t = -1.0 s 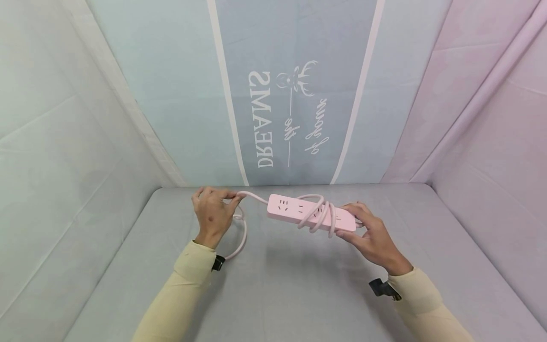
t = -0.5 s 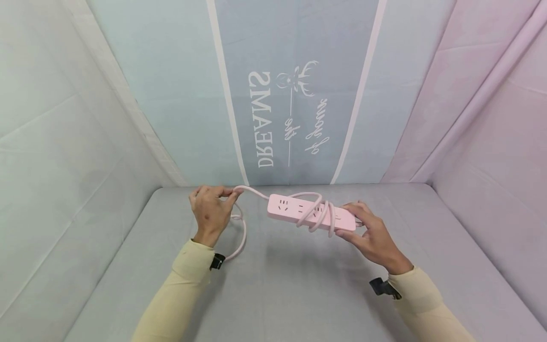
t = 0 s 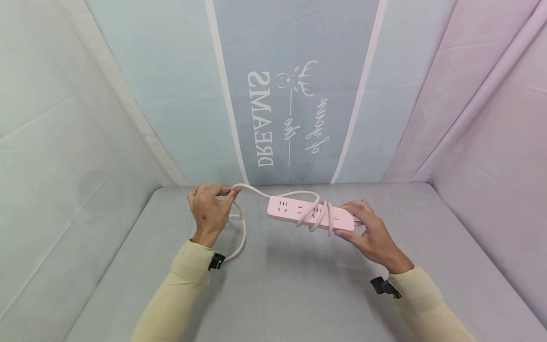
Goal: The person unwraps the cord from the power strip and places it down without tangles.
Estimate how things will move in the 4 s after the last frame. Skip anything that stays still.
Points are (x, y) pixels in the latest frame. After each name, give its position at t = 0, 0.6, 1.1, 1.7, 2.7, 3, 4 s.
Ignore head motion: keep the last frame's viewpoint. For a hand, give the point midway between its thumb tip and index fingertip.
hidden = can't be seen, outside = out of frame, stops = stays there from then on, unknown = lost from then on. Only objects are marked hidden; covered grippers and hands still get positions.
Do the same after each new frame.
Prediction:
left hand: (239, 191) (236, 191) (234, 191) (233, 191) (236, 192) (238, 195) (251, 245)

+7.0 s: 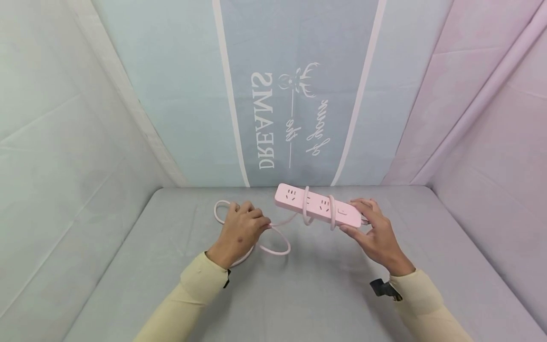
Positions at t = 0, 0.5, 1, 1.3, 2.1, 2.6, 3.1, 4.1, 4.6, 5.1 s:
pink power strip with cord: (318, 206) (318, 206) (316, 205) (316, 205) (314, 207) (315, 207) (315, 203) (320, 200) (323, 197) (324, 195)
left hand: (273, 226) (273, 213) (269, 202) (267, 199) (262, 193) (263, 196) (267, 201) (272, 215) (274, 227) (277, 237)

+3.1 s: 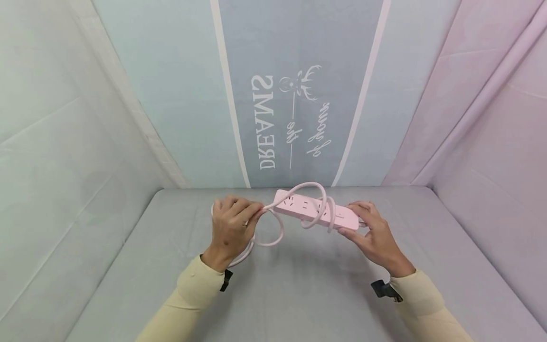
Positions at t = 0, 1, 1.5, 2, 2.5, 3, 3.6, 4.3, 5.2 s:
pink power strip with cord: (316, 210) (321, 207) (324, 204) (325, 201) (325, 201) (325, 201) (325, 203) (323, 203) (321, 209)
left hand: (267, 208) (273, 224) (275, 235) (278, 243) (276, 242) (275, 241) (274, 235) (273, 228) (273, 214)
right hand: (346, 223) (351, 220) (353, 218) (355, 216) (355, 216) (355, 216) (355, 218) (354, 217) (354, 224)

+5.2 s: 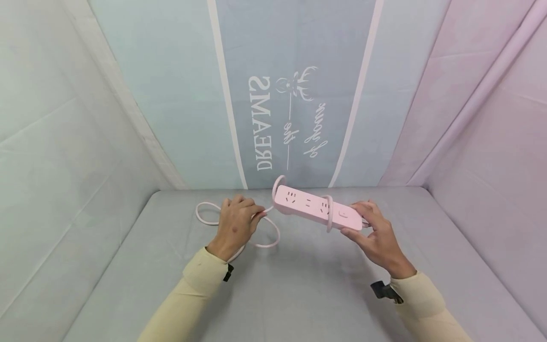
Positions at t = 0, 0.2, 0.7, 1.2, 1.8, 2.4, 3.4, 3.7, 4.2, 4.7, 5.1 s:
pink power strip with cord: (318, 208) (317, 211) (316, 217) (315, 219) (314, 224) (313, 221) (312, 220) (313, 219) (313, 210) stops
left hand: (269, 213) (267, 212) (263, 206) (259, 195) (260, 198) (259, 197) (263, 207) (267, 217) (268, 218) (269, 227) (270, 235)
right hand: (350, 222) (349, 226) (348, 230) (346, 229) (345, 235) (344, 232) (343, 231) (343, 229) (344, 223) stops

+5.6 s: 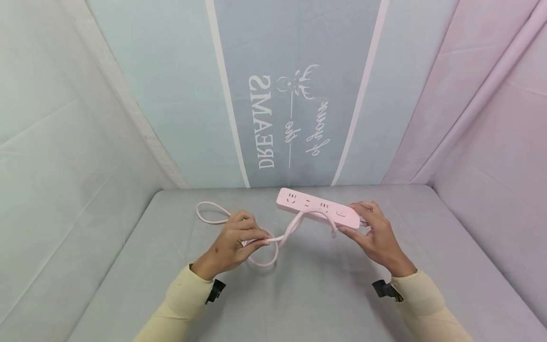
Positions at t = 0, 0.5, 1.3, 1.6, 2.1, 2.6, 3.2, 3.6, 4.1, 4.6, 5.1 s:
pink power strip with cord: (318, 208) (318, 209) (319, 206) (318, 208) (318, 209) (316, 210) (316, 214) (315, 214) (315, 214) (321, 210) (330, 210)
left hand: (273, 245) (274, 256) (275, 256) (275, 254) (274, 252) (274, 242) (273, 237) (272, 238) (273, 237) (262, 239) (256, 241)

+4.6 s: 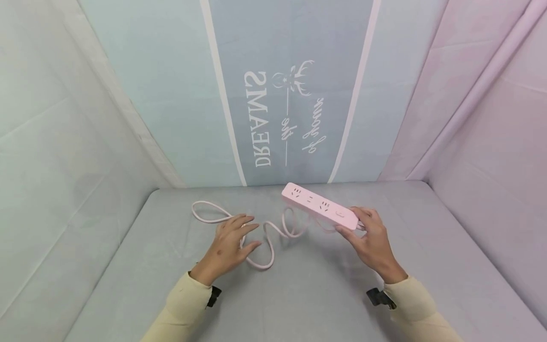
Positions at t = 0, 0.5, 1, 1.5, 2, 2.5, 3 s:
pink power strip with cord: (320, 206) (329, 206) (339, 208) (344, 209) stops
left hand: (261, 237) (256, 239) (253, 245) (253, 256) (252, 259) (255, 257) (256, 256)
right hand: (347, 222) (353, 222) (357, 223) (363, 221) (365, 219) (366, 222) (366, 233)

